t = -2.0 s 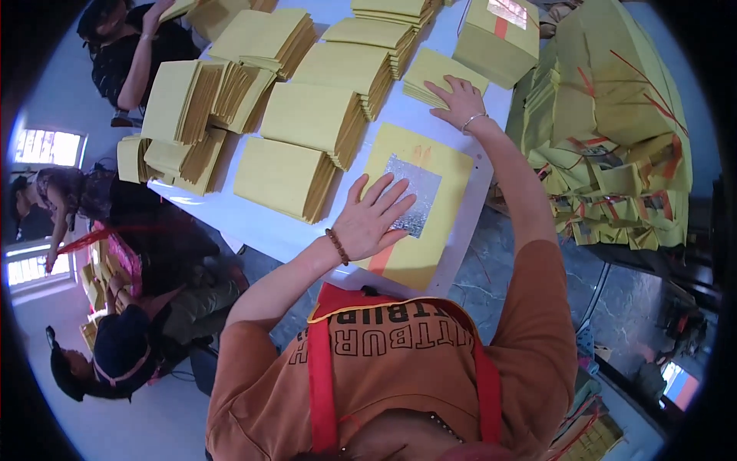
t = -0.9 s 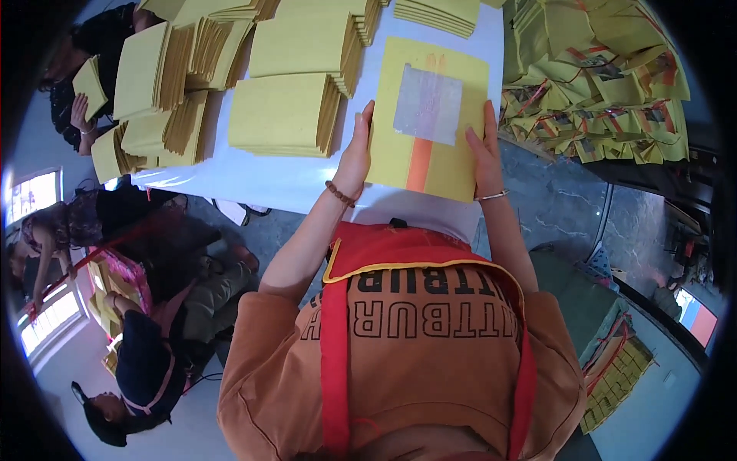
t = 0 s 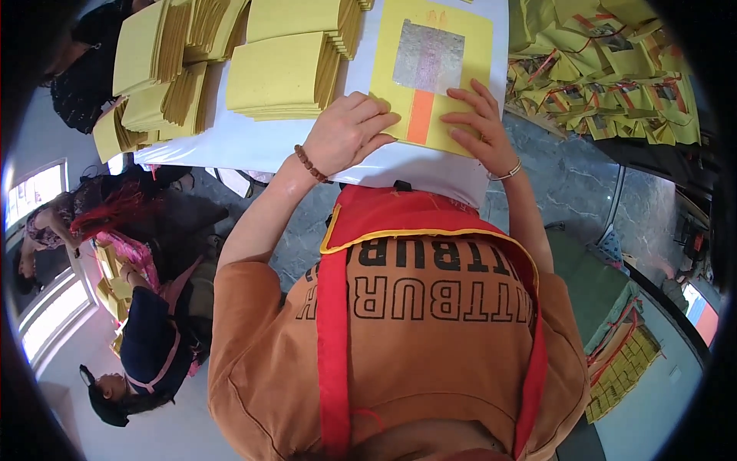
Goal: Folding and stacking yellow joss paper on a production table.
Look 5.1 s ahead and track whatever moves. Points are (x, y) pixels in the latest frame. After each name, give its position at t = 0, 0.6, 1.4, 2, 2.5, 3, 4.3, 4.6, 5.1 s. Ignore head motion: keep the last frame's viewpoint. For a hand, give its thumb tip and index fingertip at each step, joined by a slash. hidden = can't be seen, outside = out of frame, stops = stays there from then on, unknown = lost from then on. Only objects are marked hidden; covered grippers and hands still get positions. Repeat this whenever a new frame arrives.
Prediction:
left hand: (388, 142)/(394, 120) (387, 139)/(392, 121) (388, 111)/(379, 107) (389, 110)/(380, 107) (389, 106)/(381, 103) (389, 106)/(379, 106) (389, 142)/(420, 123) (393, 128)/(412, 119) (394, 122)/(408, 107)
right hand: (452, 135)/(444, 119) (447, 153)/(444, 122) (452, 144)/(450, 113) (463, 152)/(454, 106) (450, 145)/(455, 102) (448, 148)/(453, 105) (453, 129)/(453, 114) (460, 142)/(465, 99) (455, 129)/(458, 111)

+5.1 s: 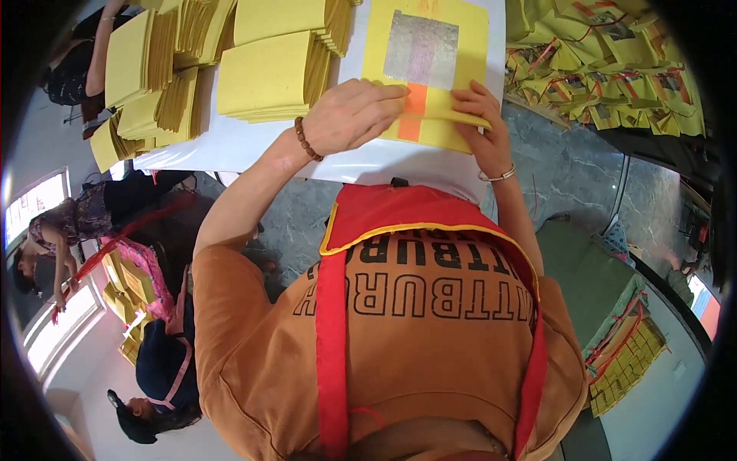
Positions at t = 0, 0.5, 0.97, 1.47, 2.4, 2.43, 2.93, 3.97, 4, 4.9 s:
bundle of yellow joss paper sheets: (424, 58) (421, 60) (421, 102) (430, 89) (423, 77) (423, 77) (422, 78) (418, 72) (417, 72) (413, 66)
left hand: (387, 119)/(401, 102) (362, 106)/(390, 87) (370, 151)/(392, 134) (385, 105)/(383, 97) (380, 88)/(356, 48) (380, 88)/(357, 48) (380, 90)/(365, 59) (459, 125)/(468, 74) (456, 126)/(465, 74) (422, 110)/(449, 83)
right hand: (453, 123)/(454, 104) (456, 123)/(460, 101) (465, 145)/(460, 133) (465, 121)/(463, 106) (461, 103)/(468, 80) (461, 103)/(468, 80) (460, 101)/(467, 78) (460, 94)/(466, 70) (459, 94)/(466, 70) (419, 78)/(447, 30)

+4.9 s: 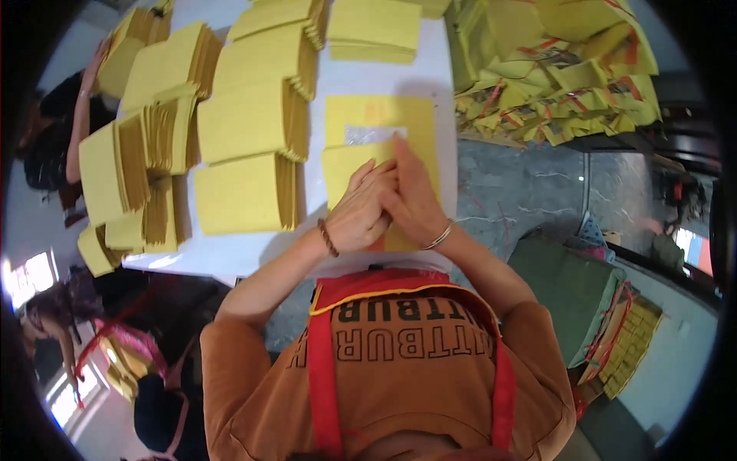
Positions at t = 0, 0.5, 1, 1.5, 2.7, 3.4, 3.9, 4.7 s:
bundle of yellow joss paper sheets: (371, 179) (365, 186) (366, 183) (376, 175) (380, 31) (376, 30) (375, 28) (363, 37)
left hand: (384, 214)/(405, 186) (364, 218)/(362, 166) (364, 217)/(355, 166) (382, 218)/(389, 178) (382, 210)/(379, 169) stops
right hand: (377, 195)/(397, 138) (350, 207)/(361, 155) (369, 187)/(376, 143) (400, 187)/(398, 148) (412, 35)/(413, 18) (377, 57)/(369, 34) (376, 67)/(369, 40) (361, 42)/(360, 23)

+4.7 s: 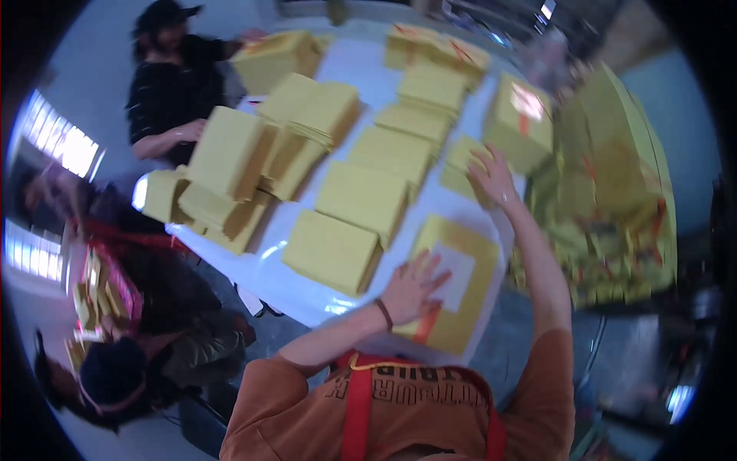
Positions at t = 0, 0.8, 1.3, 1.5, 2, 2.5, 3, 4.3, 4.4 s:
bundle of yellow joss paper sheets: (470, 165) (478, 183) stops
bundle of yellow joss paper sheets: hidden hidden hidden hidden hidden (449, 272) (451, 271) (451, 298) (451, 292)
left hand: (436, 303)/(448, 273) (385, 271)/(403, 262) (384, 274)/(403, 262) (402, 308)/(407, 274) (403, 323)/(418, 311) (412, 295)/(408, 289) (414, 293)/(409, 291) (412, 297)/(407, 294) (415, 291)/(403, 292)
right hand: (469, 170)/(473, 153) (492, 296)/(488, 277) (491, 294)/(487, 274) (471, 328)/(484, 295) (446, 339)/(456, 311) (458, 321)/(466, 300) (461, 329)/(471, 302) (464, 328)/(468, 312) (467, 320)/(475, 301)

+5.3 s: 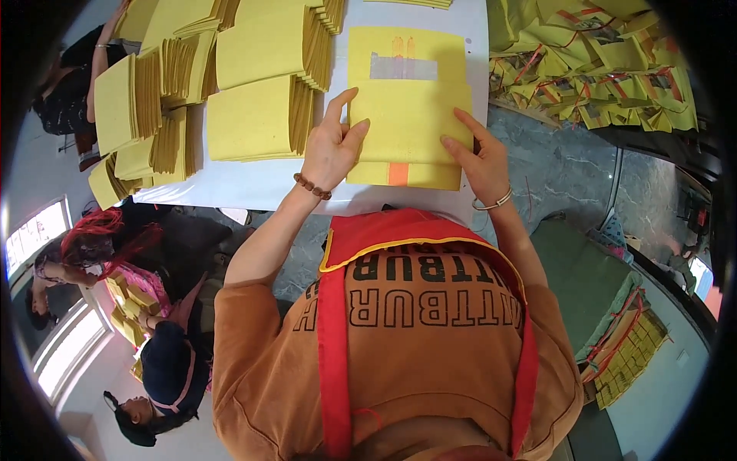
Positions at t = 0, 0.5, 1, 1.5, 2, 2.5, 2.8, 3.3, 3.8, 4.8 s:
bundle of yellow joss paper sheets: (409, 121) (409, 122) (407, 116) (406, 118) (409, 118) (435, 43) outside outside outside outside
left hand: (363, 126)/(349, 94) (434, 146)/(431, 97) (414, 143)/(422, 96) (403, 158)/(404, 101) (403, 165)/(421, 132) (420, 92)/(450, 51) (394, 19)/outside outside outside (397, 115)/(402, 88)
right hand: (446, 142)/(453, 113) (446, 143)/(453, 115) (406, 152)/(421, 108) (415, 144)/(426, 107) (447, 145)/(452, 118) (490, 72)/(484, 41) outside outside outside outside

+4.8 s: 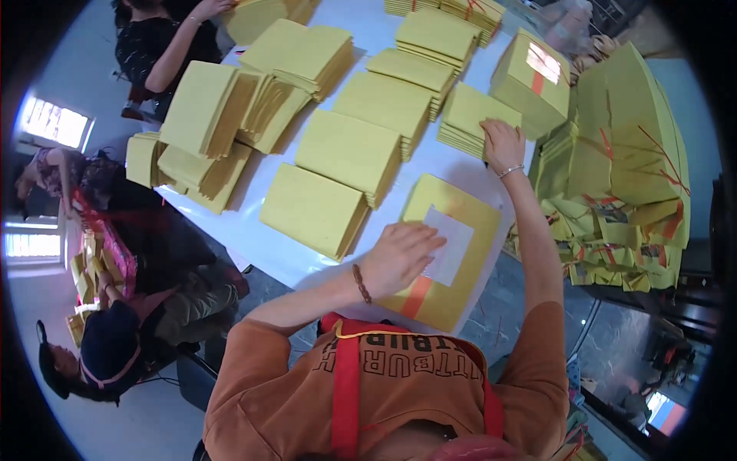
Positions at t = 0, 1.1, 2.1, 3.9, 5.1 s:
left hand: (426, 262)/(438, 242) (420, 292)/(434, 279) (384, 299)/(399, 287) (398, 264)/(394, 261) (401, 266)/(396, 267)
right hand: (483, 132)/(487, 118) (475, 162)/(485, 136) (439, 286)/(444, 267) (439, 292)/(448, 270) (443, 314)/(451, 270)

